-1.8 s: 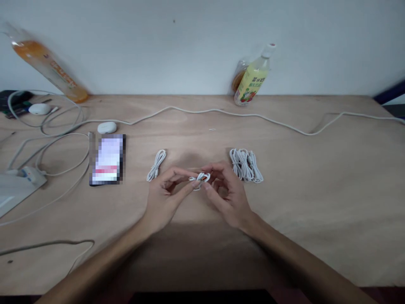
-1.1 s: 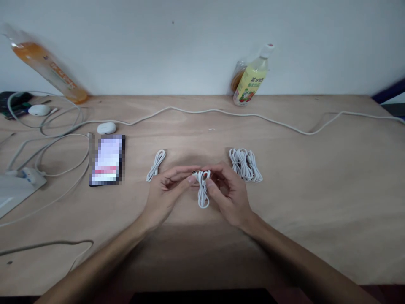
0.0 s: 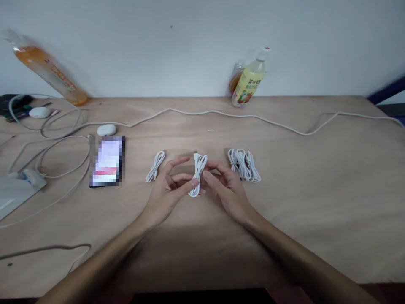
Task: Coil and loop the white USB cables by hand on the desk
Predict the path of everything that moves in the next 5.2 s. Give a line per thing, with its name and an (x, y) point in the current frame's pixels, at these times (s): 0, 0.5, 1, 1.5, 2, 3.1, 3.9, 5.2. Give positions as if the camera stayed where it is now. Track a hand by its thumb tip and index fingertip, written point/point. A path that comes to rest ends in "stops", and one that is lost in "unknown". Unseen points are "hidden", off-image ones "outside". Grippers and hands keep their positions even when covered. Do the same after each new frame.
coiled white USB cable: (197, 174) (212, 172) (257, 161) (250, 163) (251, 162) (276, 163) (251, 161) (248, 163)
coiled white USB cable: (156, 166) (156, 166) (157, 161) (163, 165) (177, 168) (181, 169) (181, 169) (185, 177)
left hand: (202, 180)/(191, 161) (200, 180)/(201, 175) (164, 166)/(161, 154) (165, 166)/(161, 154) (180, 167)/(175, 156) (184, 170)/(179, 159) (184, 171)/(180, 160) (190, 170)/(185, 161)
right hand: (202, 173)/(199, 169) (208, 170)/(213, 175) (251, 156)/(258, 165) (250, 158)/(252, 166) (248, 157)/(254, 166) (270, 153)/(262, 156) (249, 156)/(250, 153) (246, 157)/(248, 156)

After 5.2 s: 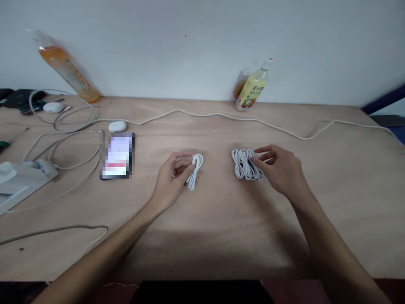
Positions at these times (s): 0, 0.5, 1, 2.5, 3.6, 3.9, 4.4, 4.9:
coiled white USB cable: (195, 171) (200, 175) (199, 171) (202, 171) (203, 170) (204, 170) (205, 170) (202, 172)
left hand: (198, 165)/(193, 157) (200, 167)/(197, 159) (202, 166)/(196, 157) (205, 173)/(204, 172) (206, 174)/(204, 171) (207, 176)/(205, 170) (206, 177)/(207, 171) (207, 173)/(204, 172)
right hand: (250, 157)/(252, 155) (248, 153)/(246, 154) (200, 176)/(200, 179) (209, 176)/(207, 180) (208, 173)/(209, 177) (207, 172)/(208, 178) (208, 173)/(210, 179) (212, 175)/(209, 182)

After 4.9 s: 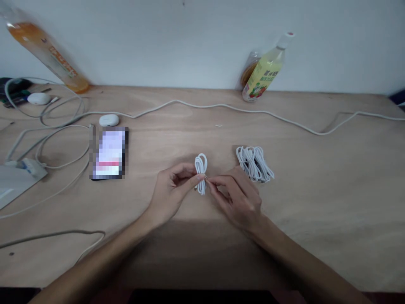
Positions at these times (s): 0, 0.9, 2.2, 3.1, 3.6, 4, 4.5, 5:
left hand: (207, 176)/(203, 174) (205, 174)/(203, 171) (207, 177)/(202, 163) (208, 179)/(206, 162) (206, 181)/(207, 165) (209, 177)/(207, 171) (209, 176)/(197, 174) (207, 177)/(191, 182)

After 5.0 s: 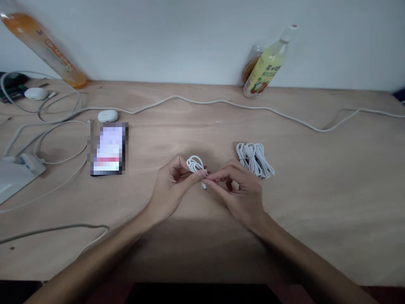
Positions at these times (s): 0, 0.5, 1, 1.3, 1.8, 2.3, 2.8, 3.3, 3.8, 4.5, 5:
coiled white USB cable: (197, 169) (194, 169) (197, 163) stops
thin white twist tie: (203, 179) (190, 194) (211, 170) (207, 172) (204, 175) stops
left hand: (206, 173)/(191, 178) (204, 168)/(188, 174) (191, 159)/(184, 175) (204, 172)/(204, 174) (202, 173)/(204, 176) (201, 174)/(205, 177) (202, 177)/(206, 178) (203, 176)/(204, 177) (201, 176)/(204, 176) (202, 171)/(203, 177) (202, 172)/(203, 179)
right hand: (205, 177)/(208, 184) (195, 191)/(196, 198) (211, 170)/(211, 174) (210, 171)/(207, 175) (206, 175)/(205, 178) (206, 175)/(206, 179) (206, 177)/(207, 183) (207, 178)/(207, 182) (205, 175)/(203, 178) (209, 174)/(205, 178) (210, 174)/(205, 178)

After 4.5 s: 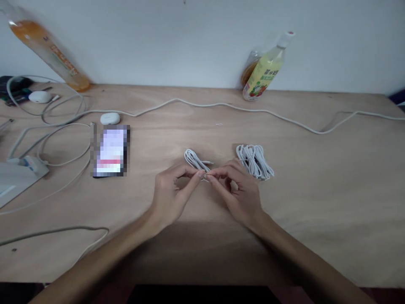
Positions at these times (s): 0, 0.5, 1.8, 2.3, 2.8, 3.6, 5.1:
left hand: (202, 172)/(204, 178) (203, 173)/(204, 180) (204, 175)/(204, 181) (205, 175)/(205, 183) (204, 171)/(203, 179) (207, 174)/(207, 185) (210, 174)/(204, 189)

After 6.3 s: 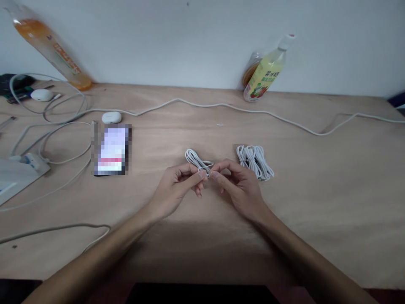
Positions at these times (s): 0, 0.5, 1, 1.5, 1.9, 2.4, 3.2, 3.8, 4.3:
coiled white USB cable: (198, 162) (198, 162) (198, 162) (198, 162) (198, 162) (198, 162) (198, 162) (199, 174) (200, 175)
thin white twist tie: (205, 173) (207, 172) (207, 170) (207, 170) (206, 171) (207, 169) (220, 165) (218, 162) (217, 160)
left hand: (213, 174)/(206, 186) (206, 175)/(203, 183) (206, 174)/(204, 183) (207, 175)/(204, 185) (206, 175)/(204, 186) (204, 170)/(203, 185) (195, 168)/(200, 165) (203, 174)/(199, 169) (200, 178)/(202, 169)
right hand: (209, 172)/(209, 175) (208, 172)/(209, 178) (208, 171)/(209, 178) (206, 173)/(207, 178) (208, 174)/(209, 179) (210, 170)/(209, 174) (222, 162)/(222, 169) stops

